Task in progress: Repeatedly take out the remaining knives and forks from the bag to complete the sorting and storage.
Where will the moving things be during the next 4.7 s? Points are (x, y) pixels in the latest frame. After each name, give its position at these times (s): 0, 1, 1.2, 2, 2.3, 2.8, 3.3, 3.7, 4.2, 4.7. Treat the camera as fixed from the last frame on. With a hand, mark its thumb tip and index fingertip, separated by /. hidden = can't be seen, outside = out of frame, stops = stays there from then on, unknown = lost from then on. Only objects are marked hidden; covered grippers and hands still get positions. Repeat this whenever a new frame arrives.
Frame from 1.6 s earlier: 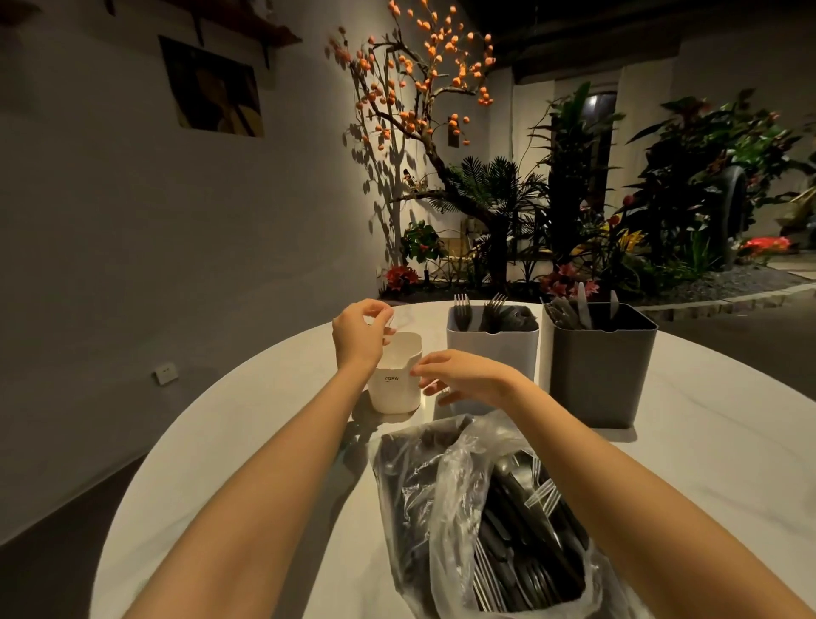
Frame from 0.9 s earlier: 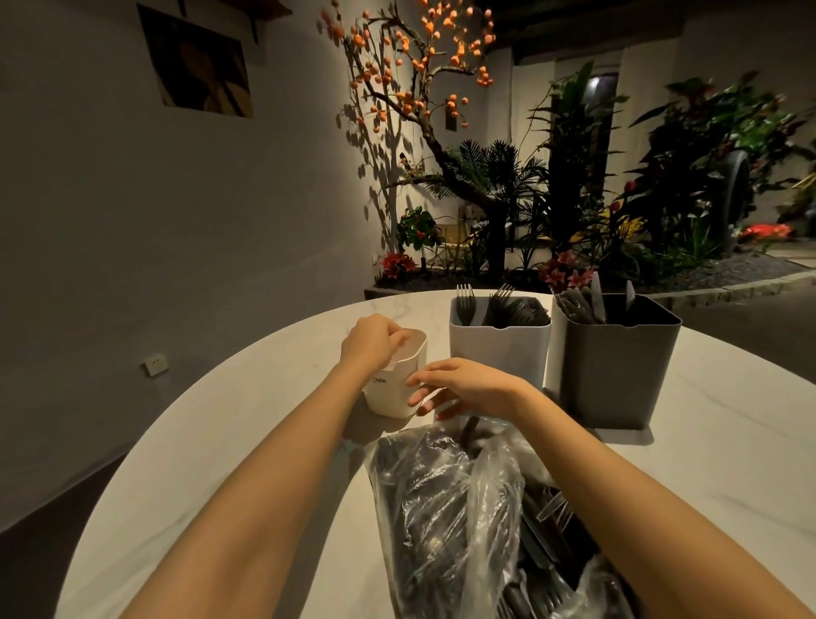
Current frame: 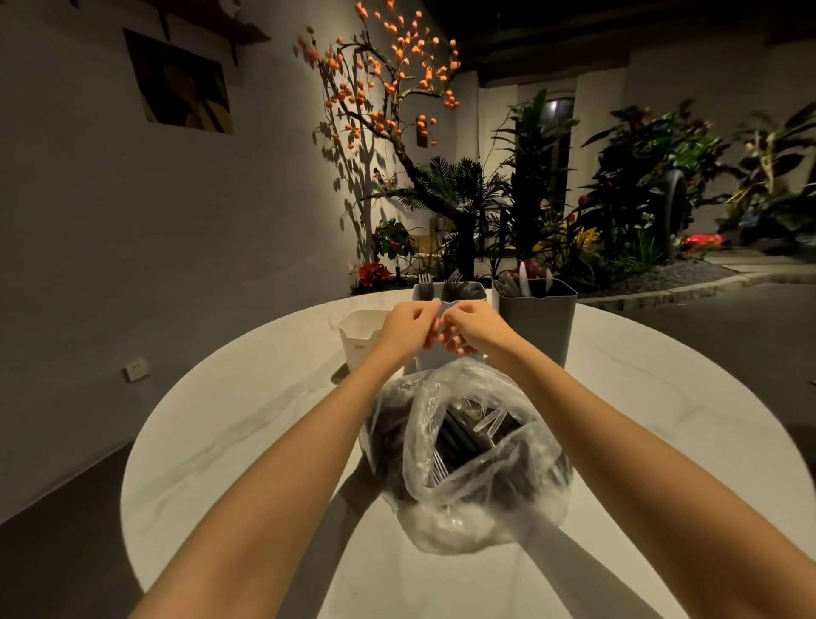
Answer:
clear plastic cutlery bag: (467, 453) (464, 458) (464, 457) (466, 462) (470, 463) (479, 466) (481, 472) stops
bunch of dark forks: hidden hidden hidden (475, 419) (483, 415) (494, 416) (502, 413) (510, 395) (512, 371) (514, 363)
left hand: (436, 300)/(432, 334) (432, 392)/(434, 400) (425, 385)/(431, 397) (429, 387)/(435, 394) (435, 383)/(435, 381) (416, 395)/(425, 388) (464, 409)/(458, 374) (470, 398)/(470, 381) (469, 386)/(474, 389) (467, 357)/(479, 374)
right hand: (447, 315)/(440, 330) (445, 422)/(481, 415) (437, 431)/(456, 423) (464, 427)/(474, 414) (470, 418)/(473, 419) (480, 417)/(482, 438) (482, 407)/(485, 425) (488, 382)/(475, 386) (474, 351)/(475, 357) (497, 325)/(486, 332)

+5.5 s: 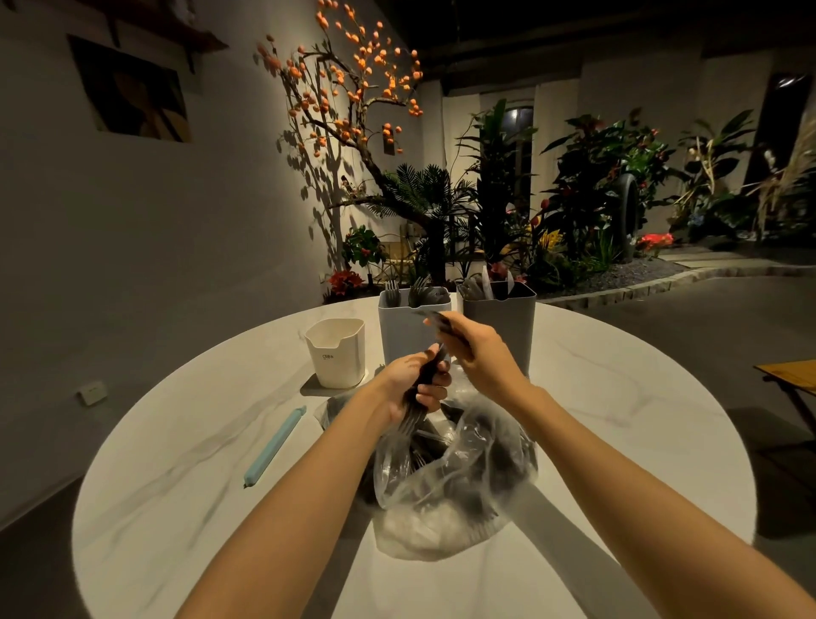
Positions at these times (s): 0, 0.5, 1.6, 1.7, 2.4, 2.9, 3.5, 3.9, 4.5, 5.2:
bunch of dark forks: (427, 373) (415, 380) (435, 360) (438, 345) (448, 341) (451, 360) (455, 359) (448, 353) (459, 325) (429, 284)
dark table knife: hidden hidden hidden hidden hidden hidden hidden (464, 334) (499, 354) (530, 282)
left hand: (438, 348)/(442, 371) (402, 331)/(448, 367) (403, 326)/(449, 361) (409, 333)/(448, 358) (425, 328)/(445, 337) (418, 329)/(433, 335) (430, 320)/(451, 333) (422, 311)/(446, 320) (450, 304)/(459, 319) (422, 272)/(434, 281)
right hand: (442, 334)/(431, 320) (427, 371)/(401, 361) (432, 365)/(431, 354) (435, 347)/(437, 343) (438, 348)/(432, 350) (436, 339)/(437, 360) (438, 336)/(438, 357) (448, 340)/(440, 365) (475, 315)/(459, 333) (541, 256)/(519, 281)

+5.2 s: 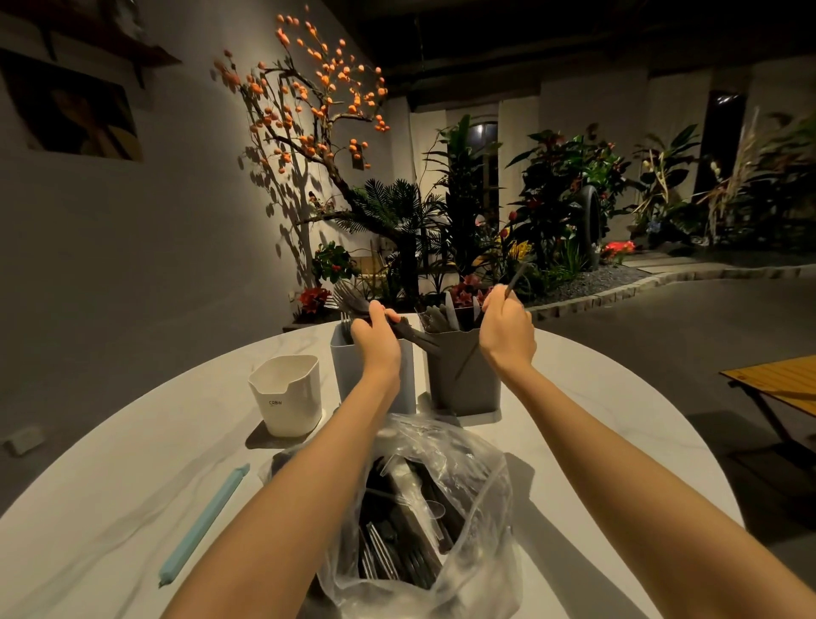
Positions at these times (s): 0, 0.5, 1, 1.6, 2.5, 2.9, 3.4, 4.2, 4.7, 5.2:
clear plastic cutlery bag: (411, 521) (411, 521) (411, 521) (411, 521) (411, 521) (411, 521) (411, 521) (411, 521) (407, 504) (405, 502)
bunch of dark forks: (384, 319) (386, 323) (375, 324) (373, 321) (325, 315) (343, 329) (339, 322) (341, 337) stops
dark table knife: (495, 313) (481, 302) (436, 319) (433, 317) hidden hidden hidden hidden hidden hidden
left hand: (376, 306)/(389, 316) (379, 308)/(397, 324) (368, 305)/(387, 317) (368, 301)/(384, 312) (330, 311)/(337, 323) (359, 332)/(346, 326) (376, 340)/(384, 324) (374, 365)/(386, 389) (372, 418)/(383, 446) (357, 455)/(371, 479)
right hand: (505, 285)/(483, 312) (461, 306)/(471, 303) (447, 340)/(431, 299) (444, 341)/(439, 315) (389, 332)/(377, 331) (393, 338)/(382, 334) (393, 340)/(383, 336) (396, 358)/(396, 383) (400, 449)/(410, 475) (383, 489)/(415, 503)

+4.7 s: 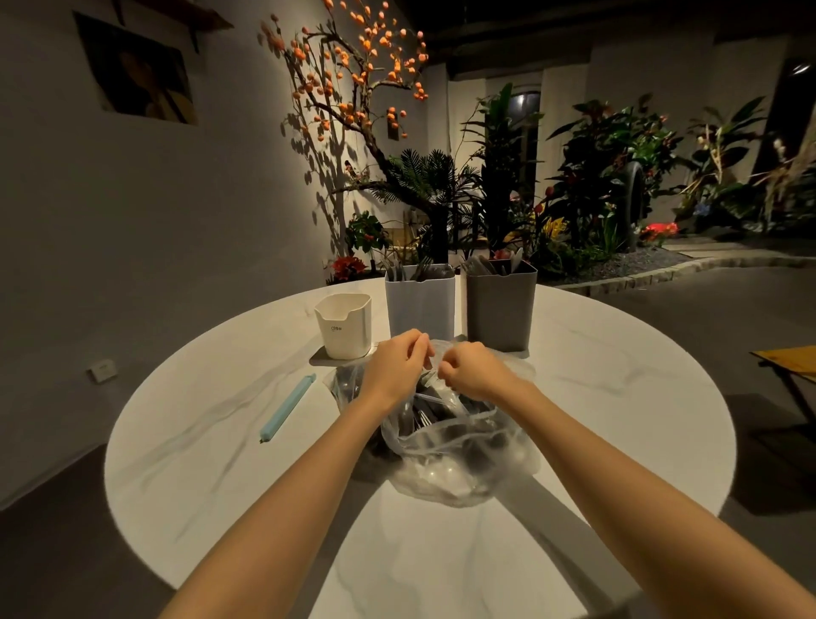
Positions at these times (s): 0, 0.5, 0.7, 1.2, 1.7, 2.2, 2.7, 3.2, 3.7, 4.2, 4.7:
bunch of dark forks: hidden hidden hidden (443, 405) (453, 390) (470, 385) (486, 403) (482, 399) (474, 382) (482, 387) (488, 381)
left hand: (424, 334)/(431, 358) (410, 364)/(420, 384) (409, 363)/(420, 379) (415, 370)/(424, 387) (446, 377)/(434, 392) (421, 364)/(422, 383) (391, 350)/(395, 349) (405, 330)/(413, 339) (420, 342)/(424, 326) (443, 366)/(446, 361) (435, 349)/(451, 353)
right hand: (444, 363)/(451, 384) (428, 396)/(454, 408) (423, 408)/(440, 416) (425, 402)/(434, 408) (423, 380)/(425, 387) (434, 367)/(433, 376) (454, 395)/(467, 408) (441, 379)/(445, 394) (445, 362)/(442, 372) (458, 358)/(446, 373) (474, 346)/(461, 353)

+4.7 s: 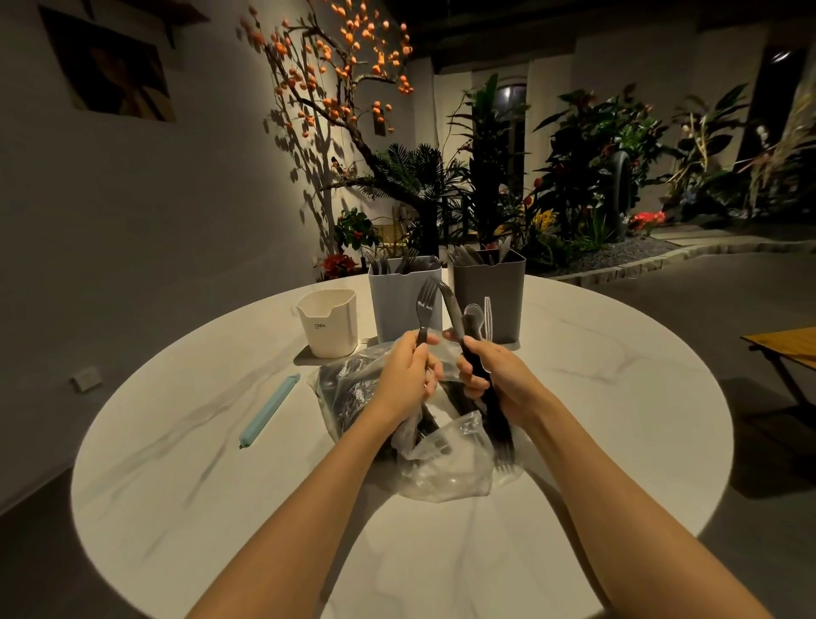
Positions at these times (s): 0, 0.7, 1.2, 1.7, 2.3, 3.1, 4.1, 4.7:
bunch of dark forks: (477, 374) (462, 386) (411, 367) (409, 366) (426, 362) (391, 362) (404, 361) (419, 363)
clear plastic spoons: (485, 325) (459, 332) (478, 331) (520, 336) (512, 347) (505, 335) (456, 335) (437, 350)
left hand: (421, 342)/(438, 346) (436, 338)/(437, 350) (384, 336)/(411, 347) (424, 351)/(430, 362) (447, 369)/(441, 371) (390, 327)/(404, 343) (430, 340)/(430, 352) (412, 335)/(433, 349)
right hand: (461, 337)/(448, 346) (438, 351)/(430, 365) (457, 343)/(445, 366) (514, 323)/(498, 341) (503, 332)/(480, 341) (480, 348)/(463, 352) (442, 348)/(436, 346) (429, 359)/(419, 371)

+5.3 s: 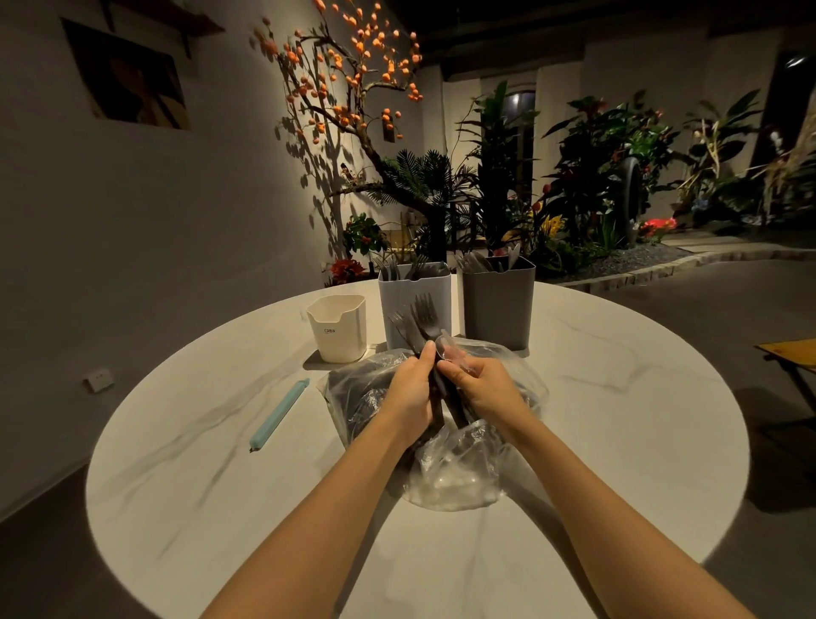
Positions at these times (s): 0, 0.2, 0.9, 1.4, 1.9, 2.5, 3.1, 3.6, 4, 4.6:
bunch of dark forks: (431, 361) (422, 363) (431, 360) (439, 327) (454, 309) (455, 287) (448, 287) (430, 276) (397, 262) (371, 237)
dark table knife: hidden hidden hidden hidden (527, 224) (548, 183) (469, 190) (469, 190) (469, 190) hidden
clear plastic spoons: (453, 354) (451, 350) (442, 327) (450, 304) (510, 256) (528, 237) (488, 242) (470, 258) (429, 271) (434, 239)
left hand: (429, 345)/(451, 355) (417, 344)/(436, 350) (428, 332)/(435, 340) (436, 310)/(452, 317) (452, 287)/(464, 298) (453, 267)/(471, 275) (449, 268)/(464, 273) (425, 258)/(445, 272) (388, 245)/(404, 260) (367, 226)/(386, 237)
right hand: (440, 361)/(430, 372) (447, 353)/(435, 365) (433, 350)/(428, 366) (444, 319)/(450, 341) (504, 272)/(499, 282) (530, 237)/(523, 248) (486, 249)/(497, 220) (470, 261)/(465, 260) (411, 291)/(423, 303) (420, 251)/(424, 248)

